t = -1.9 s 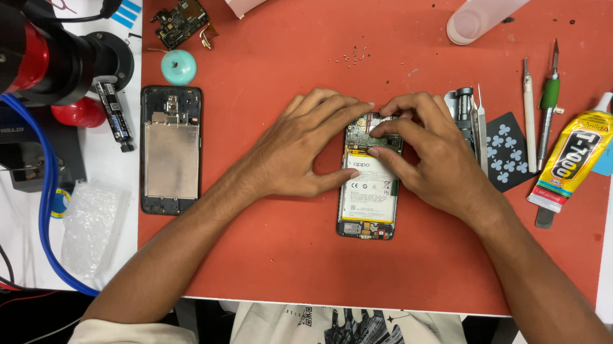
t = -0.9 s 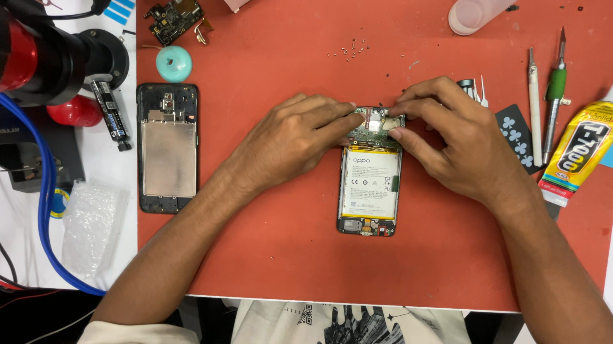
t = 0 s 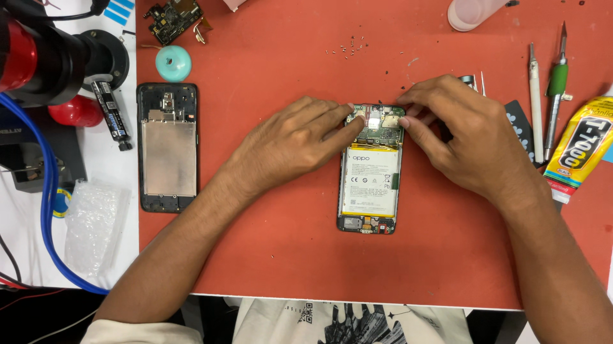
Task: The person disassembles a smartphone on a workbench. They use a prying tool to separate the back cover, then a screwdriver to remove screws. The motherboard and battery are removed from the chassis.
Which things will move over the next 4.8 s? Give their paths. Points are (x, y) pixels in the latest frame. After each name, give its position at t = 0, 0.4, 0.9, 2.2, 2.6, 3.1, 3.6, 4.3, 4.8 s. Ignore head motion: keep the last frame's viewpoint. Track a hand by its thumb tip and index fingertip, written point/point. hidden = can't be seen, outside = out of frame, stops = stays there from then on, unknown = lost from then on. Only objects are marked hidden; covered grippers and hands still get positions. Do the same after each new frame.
left hand: (341, 122)/(356, 120) (345, 129)/(351, 127) (340, 125)/(352, 128) (339, 135)/(345, 127) (332, 134)/(346, 123) (347, 134)/(350, 119) (355, 136)/(359, 127) (355, 160)/(370, 139) (359, 142)/(366, 108)
right hand: (403, 117)/(402, 100) (414, 115)/(401, 95) (414, 127)/(401, 103) (399, 137)/(393, 108) (402, 139)/(396, 111) (398, 133)/(393, 114) (398, 133)/(394, 125) (398, 134)/(398, 123) (399, 136)/(394, 114)

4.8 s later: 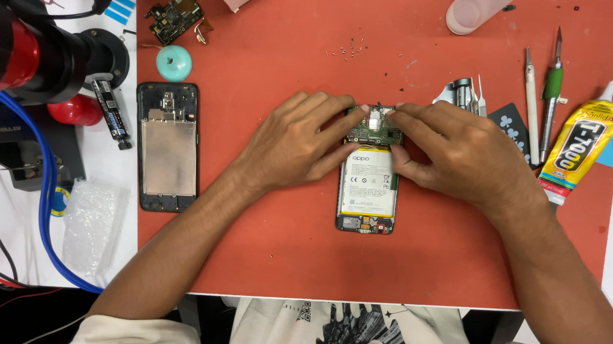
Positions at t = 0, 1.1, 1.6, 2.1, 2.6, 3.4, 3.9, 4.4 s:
green motherboard: (374, 127) (385, 106) (385, 118) (374, 120) (373, 119) (232, 120) (211, 98) (206, 88)
left hand: (359, 143)/(365, 109) (341, 108)/(358, 101) (359, 136)/(358, 107) (352, 131)/(354, 103) (338, 128)/(338, 114) (159, 151)/(139, 131) (133, 133)/(132, 122) (147, 129)/(143, 122)
right hand: (398, 137)/(393, 115) (410, 102)/(413, 96) (417, 120)/(412, 111) (388, 135)/(404, 109) (377, 131)/(384, 113) (205, 153)/(194, 130) (176, 139)/(164, 117) (180, 125)/(168, 108)

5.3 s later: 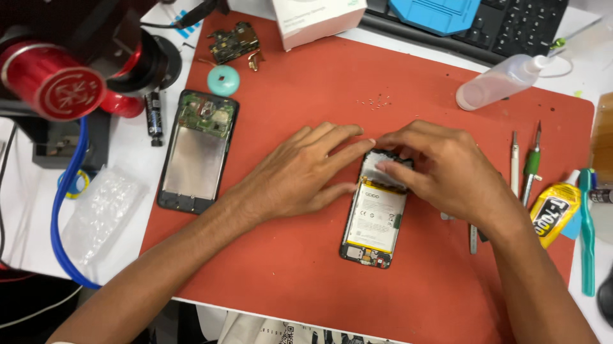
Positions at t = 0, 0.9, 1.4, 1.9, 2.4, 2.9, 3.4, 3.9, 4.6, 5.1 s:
white Oppo battery: (376, 216) (376, 216) (376, 216) (376, 216) (376, 216) (392, 214) (393, 214) (396, 213) (456, 185) (416, 157)
smartphone chassis: (377, 208) (397, 201) (395, 200) (392, 202) stops
left hand: (356, 188)/(370, 141) (381, 226)/(390, 176) (385, 232)/(385, 174) (390, 232)/(384, 176) (388, 246)/(405, 158) (381, 267)/(419, 152) (382, 268)/(417, 150) (383, 267)/(416, 151) (409, 171)/(418, 154) (414, 161)/(409, 157)
right hand: (379, 166)/(378, 145) (417, 204)/(425, 174) (408, 219)/(424, 169) (403, 241)/(417, 161) (416, 211)/(427, 224) (418, 211)/(428, 227) (423, 211)/(427, 223) (413, 214)/(428, 228) (471, 194)/(497, 168) (450, 161)/(452, 140)

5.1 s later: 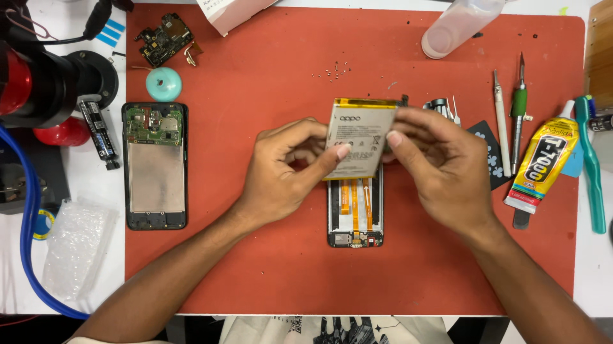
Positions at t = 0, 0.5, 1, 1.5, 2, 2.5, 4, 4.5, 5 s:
white Oppo battery: (359, 139) (372, 143) (387, 166) (374, 159) (331, 131) (240, 134) (218, 102) stops
left hand: (345, 149)/(344, 144) (375, 177)/(374, 156) (364, 180)/(366, 164) (348, 159)/(345, 156) (327, 164)/(313, 125) (251, 181)/(224, 153) (308, 165)/(299, 140) (322, 238)/(385, 156) (323, 237)/(381, 161)
right hand: (391, 138)/(390, 113) (388, 155)/(397, 129) (407, 147)/(412, 126) (406, 141)/(400, 129) (361, 114)/(358, 99) (241, 125)/(244, 123) (295, 104)/(292, 103) (387, 187)/(399, 178) (384, 249)/(392, 193)

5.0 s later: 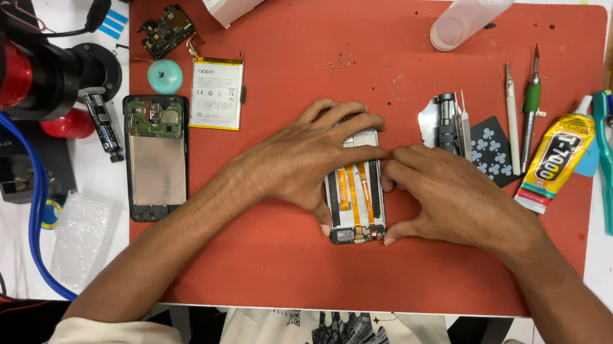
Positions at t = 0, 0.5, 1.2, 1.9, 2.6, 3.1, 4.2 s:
smartphone chassis: (354, 183) (349, 187) (335, 193) stops
dark gray precision screwdriver: (447, 125) (447, 125) (447, 125) (447, 125) (447, 125) (447, 125) (465, 137)
left hand: (322, 234)/(383, 157) (336, 243)/(368, 152) (371, 228)/(324, 170) (371, 222)/(334, 169) (376, 221)/(328, 175) (369, 223)/(344, 167) (371, 225)/(349, 164)
right hand: (385, 247)/(395, 190) (387, 234)/(388, 192) (382, 224)/(375, 173) (380, 222)/(377, 162) (381, 221)/(394, 175) (444, 131)/(453, 134) (449, 143)/(464, 118)

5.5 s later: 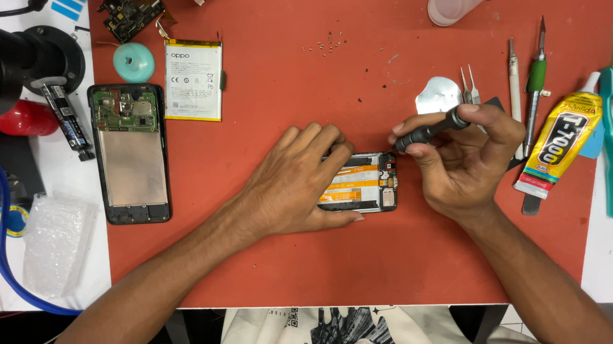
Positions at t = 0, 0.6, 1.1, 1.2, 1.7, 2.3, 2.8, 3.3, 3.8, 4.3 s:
dark gray precision screwdriver: (430, 132) (415, 146) (420, 155) (417, 158) (416, 157) (422, 150) (415, 153) (416, 154) (414, 156) (435, 108)
left hand: (361, 217)/(346, 156) (362, 217)/(345, 157) (362, 218)/(344, 160) (366, 232)/(344, 162) (355, 213)/(349, 150) (358, 211)/(348, 152) (358, 211)/(345, 153) (360, 211)/(346, 152) (362, 212)/(347, 151) (364, 177)/(348, 152)
right hand: (413, 141)/(461, 118) (383, 165)/(445, 133) (390, 175)/(456, 136) (383, 167)/(455, 143) (408, 172)/(451, 148) (405, 175)/(459, 140) (412, 161)/(448, 150) (437, 161)/(451, 152) (392, 165)/(457, 154) (429, 120)/(483, 65)

